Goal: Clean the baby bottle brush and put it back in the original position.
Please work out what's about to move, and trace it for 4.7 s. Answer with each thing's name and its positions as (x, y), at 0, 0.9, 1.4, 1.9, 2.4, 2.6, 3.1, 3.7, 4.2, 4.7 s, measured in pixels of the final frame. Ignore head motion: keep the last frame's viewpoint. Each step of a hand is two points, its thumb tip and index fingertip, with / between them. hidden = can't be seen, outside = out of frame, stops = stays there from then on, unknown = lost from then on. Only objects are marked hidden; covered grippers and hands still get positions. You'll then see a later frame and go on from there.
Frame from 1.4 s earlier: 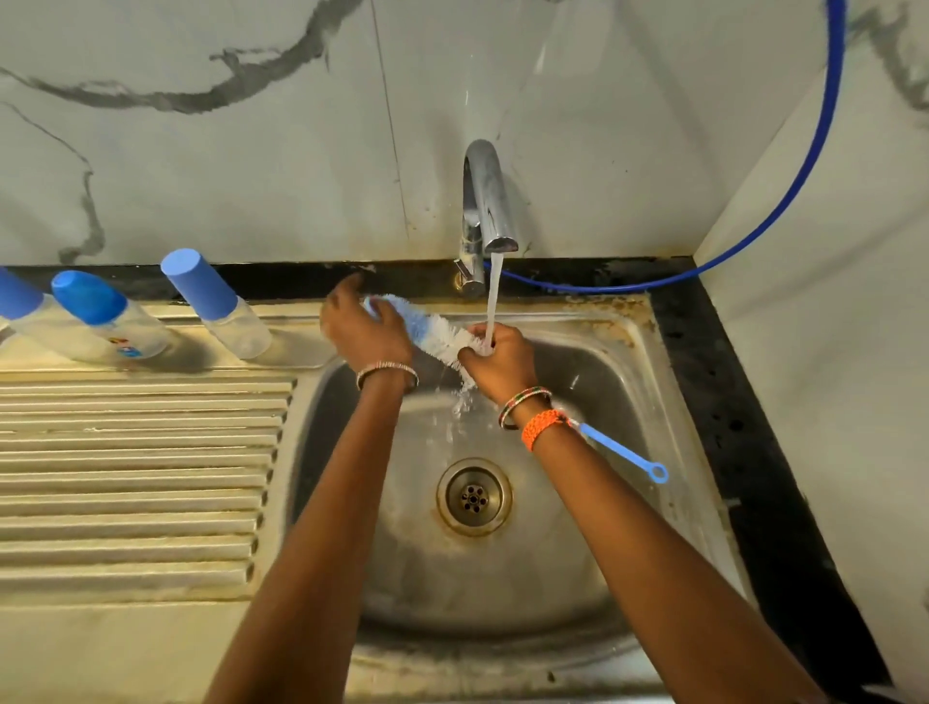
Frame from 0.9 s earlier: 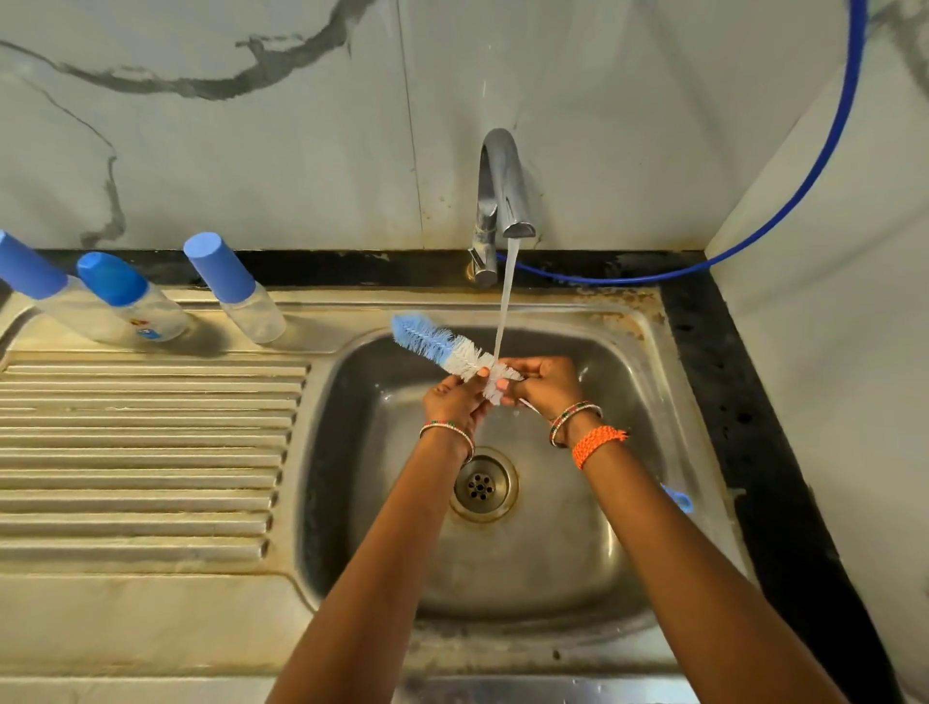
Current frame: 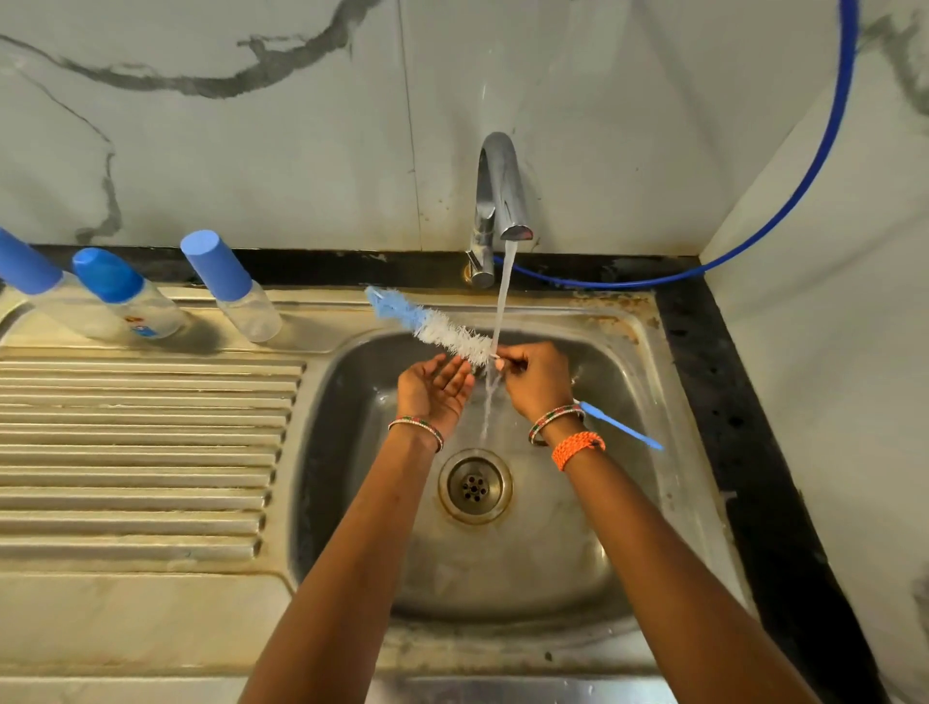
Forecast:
blue and white bottle brush: (472, 347) (506, 368) (597, 396) (597, 410) (602, 421) (561, 405) (606, 396) (567, 386) (452, 340) (488, 402)
left hand: (444, 369)/(453, 360) (465, 356)/(472, 366) (544, 377)/(538, 377) (507, 364)/(506, 366) (509, 364)/(500, 354) (466, 350)/(457, 346) (544, 349)/(537, 343) (496, 347)/(499, 341) (379, 288)/(381, 283) (482, 380)/(469, 365)
right hand: (501, 361)/(495, 355) (544, 375)/(526, 371) (626, 407)/(620, 409) (626, 422)/(614, 417) (635, 446)/(615, 447) (596, 424)/(578, 426) (638, 426)/(616, 418) (602, 407)/(581, 405) (485, 366)/(467, 362) (532, 328)/(546, 344)

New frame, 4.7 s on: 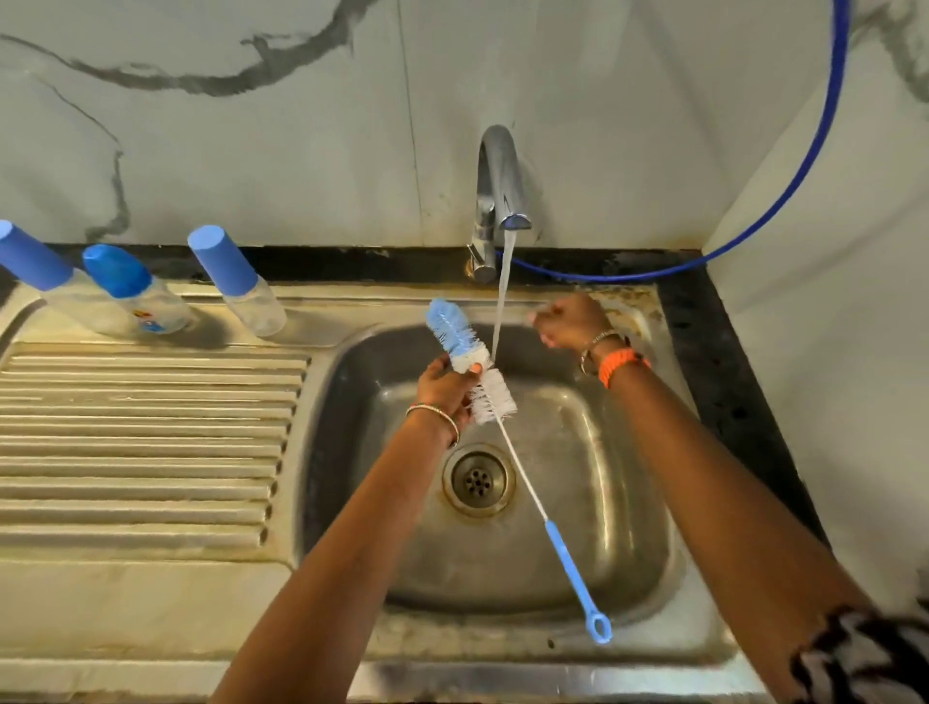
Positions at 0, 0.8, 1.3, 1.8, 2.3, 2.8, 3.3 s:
blue and white bottle brush: (489, 395) (480, 385) (498, 419) (488, 428) (449, 276) (453, 264) (444, 260)
left hand: (483, 373)/(470, 359) (460, 360)/(454, 352) (392, 430)/(392, 440) (411, 415)/(429, 415) (413, 330)/(427, 272) (430, 325)/(426, 272) (439, 334)/(425, 264)
right hand: (533, 321)/(546, 336) (512, 414)/(500, 412) (556, 458)/(531, 434) (558, 438)/(540, 424) (514, 295)/(502, 296) (523, 283)/(507, 272) (515, 289)/(522, 255)

